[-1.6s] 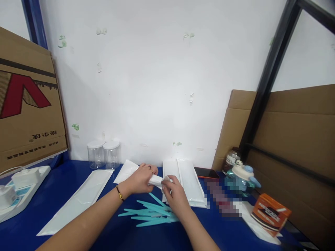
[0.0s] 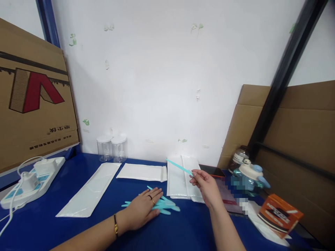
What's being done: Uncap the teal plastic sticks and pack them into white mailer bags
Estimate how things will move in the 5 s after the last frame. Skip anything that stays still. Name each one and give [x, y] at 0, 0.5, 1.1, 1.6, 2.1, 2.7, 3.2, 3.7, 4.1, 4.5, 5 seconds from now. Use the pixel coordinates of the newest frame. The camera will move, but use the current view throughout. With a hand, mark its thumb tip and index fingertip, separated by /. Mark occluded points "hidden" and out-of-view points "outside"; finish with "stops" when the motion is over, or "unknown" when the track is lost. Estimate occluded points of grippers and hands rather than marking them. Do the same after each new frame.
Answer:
teal plastic stick: [182, 169] [181, 168] [156, 196] [152, 203] [148, 204] stops
teal plastic stick: hidden hidden hidden hidden hidden hidden [149, 189] [156, 193] [151, 194] stops
clear plastic cap: hidden hidden [162, 195] [168, 203] [165, 207] stops
clear plastic cap: hidden hidden hidden hidden hidden hidden hidden [166, 194] [178, 199] [178, 208] [179, 210]
left hand: [159, 214]/[165, 195] [154, 188]/[158, 178] [158, 199]/[158, 206] [154, 206]/[154, 203] [149, 186]/[148, 189] [150, 195]/[149, 200] [149, 189]/[148, 188] [159, 191]/[157, 194] [152, 190]/[149, 196] [146, 185]/[147, 182] [146, 179]/[146, 182]
right hand: [194, 173]/[192, 172] [193, 172]/[192, 172] [166, 194]/[167, 194] [175, 208]/[177, 207] [174, 190]/[174, 192] [176, 201]/[178, 203] [175, 198]/[178, 200] [167, 192]/[167, 194] [180, 197]/[182, 200] [179, 205]/[181, 208] [177, 189]/[177, 192]

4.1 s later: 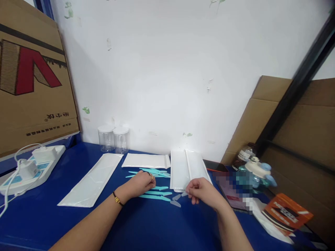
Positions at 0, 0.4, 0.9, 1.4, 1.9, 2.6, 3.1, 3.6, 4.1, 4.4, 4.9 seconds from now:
teal plastic stick: hidden hidden hidden hidden hidden [151, 172] [158, 186] [156, 186] hidden hidden hidden
teal plastic stick: hidden hidden hidden hidden hidden hidden hidden hidden [157, 178] [163, 185] [154, 182]
clear plastic cap: [185, 194] [184, 202] [186, 206] stops
clear plastic cap: hidden hidden hidden [176, 185] [178, 195] [178, 195] hidden hidden hidden hidden hidden
left hand: [156, 183]/[153, 189] [150, 178]/[150, 174] [150, 171]/[149, 174] [161, 182]/[160, 186] [152, 178]/[153, 175] [149, 172]/[148, 177] [159, 185]/[156, 189] [154, 180]/[153, 178] [155, 175]/[153, 179] [162, 182]/[158, 187] [150, 179]/[151, 180]
right hand: [185, 191]/[187, 194] [183, 199]/[185, 201] [182, 183]/[181, 186] [180, 185]/[179, 187] [181, 193]/[182, 196] [178, 183]/[176, 179] [179, 189]/[180, 192] [179, 188]/[181, 193] [179, 184]/[178, 182] [176, 187]/[177, 189] [179, 197]/[181, 198]

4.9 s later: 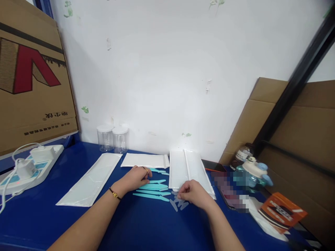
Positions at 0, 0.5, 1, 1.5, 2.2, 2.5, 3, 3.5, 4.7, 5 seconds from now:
teal plastic stick: hidden [157, 171] [161, 180] [154, 183] hidden hidden hidden hidden hidden hidden
teal plastic stick: hidden hidden hidden [156, 171] [162, 181] [155, 182] [154, 182] [154, 182] hidden hidden
teal plastic stick: hidden hidden hidden hidden hidden hidden [153, 167] [154, 170] [157, 176] hidden
clear plastic cap: hidden hidden [176, 183] [176, 190] hidden hidden hidden hidden hidden hidden
clear plastic cap: hidden hidden hidden hidden [172, 183] [178, 189] [177, 189] hidden hidden hidden
left hand: [149, 179]/[150, 179] [155, 168]/[153, 170] [159, 177]/[156, 183] [153, 173]/[157, 171] [163, 176]/[161, 180] [151, 177]/[150, 182] [146, 173]/[148, 169] [149, 168]/[148, 170] [155, 184]/[156, 180] [157, 203]/[159, 195]
right hand: [178, 196]/[179, 197] [179, 182]/[179, 185] [179, 184]/[178, 186] [179, 188]/[179, 189] [175, 182]/[174, 183] [180, 186]/[181, 190] [180, 185]/[179, 187] [180, 184]/[179, 186] [181, 193]/[180, 195] [176, 211]/[175, 203]

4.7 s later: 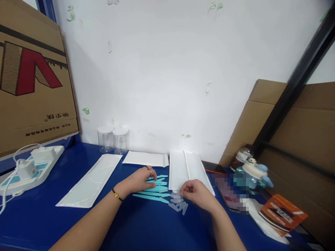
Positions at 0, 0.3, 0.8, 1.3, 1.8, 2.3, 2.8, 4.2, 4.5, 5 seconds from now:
teal plastic stick: [151, 197] [156, 198] [156, 197] [156, 185] [155, 186] [157, 187] [158, 190] [158, 207] stops
teal plastic stick: [154, 194] hidden hidden hidden hidden hidden hidden [161, 189] stops
clear plastic cap: [173, 206] [172, 205] [171, 206] [176, 189] [171, 189] [171, 187] [167, 189] hidden hidden hidden
left hand: [155, 185]/[156, 181] [157, 204]/[159, 197] [152, 197]/[154, 199] [158, 187]/[158, 191] [158, 186]/[157, 188] [159, 186]/[159, 189] [163, 188]/[162, 193] [157, 188]/[157, 191] [158, 189]/[159, 192] [161, 191]/[160, 195]
right hand: [181, 195]/[180, 196] [175, 212]/[175, 204] [176, 209]/[173, 208] [177, 192]/[174, 189] [174, 182]/[175, 187] [173, 182]/[172, 187] [168, 185]/[167, 191] [176, 190]/[175, 190] [174, 191]/[173, 192] [169, 192]/[169, 193]

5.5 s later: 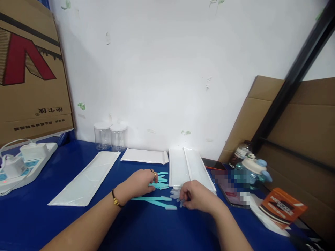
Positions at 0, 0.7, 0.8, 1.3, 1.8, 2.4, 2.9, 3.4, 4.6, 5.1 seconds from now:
teal plastic stick: hidden [156, 187] [157, 187] [158, 181] [160, 181] [161, 176] [161, 179] [161, 183] hidden hidden
left hand: [153, 188]/[156, 185] [153, 189]/[154, 187] [153, 188]/[155, 186] [157, 182]/[159, 184] [159, 181]/[160, 182] [163, 177]/[161, 182] [162, 179]/[161, 184] [165, 185]/[164, 189] [160, 183]/[159, 184] [161, 184]/[159, 186]
right hand: [188, 207]/[182, 202] [182, 187]/[179, 186] [181, 185]/[180, 186] [179, 182]/[179, 184] [179, 183]/[179, 182] [181, 177]/[181, 180] [179, 178]/[179, 180] [174, 183]/[174, 185] [180, 182]/[178, 180] [178, 177]/[179, 183]

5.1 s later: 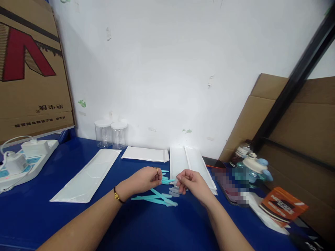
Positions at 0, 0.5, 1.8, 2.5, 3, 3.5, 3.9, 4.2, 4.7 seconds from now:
teal plastic stick: [163, 181] [160, 193] hidden hidden hidden hidden hidden hidden hidden
left hand: [162, 182]/[160, 183] [162, 193]/[161, 194] [156, 176]/[155, 179] [160, 179]/[157, 184] [158, 184]/[159, 183] [155, 173]/[153, 176] [160, 174]/[157, 177] [160, 174]/[158, 178] [160, 187]/[160, 191]
right hand: [178, 175]/[179, 181] [176, 185]/[177, 188] [179, 183]/[177, 184] [174, 184]/[172, 186] [176, 191]/[173, 191] [181, 184]/[179, 184] [180, 181]/[177, 182] [178, 181]/[175, 182] [185, 186]/[181, 187]

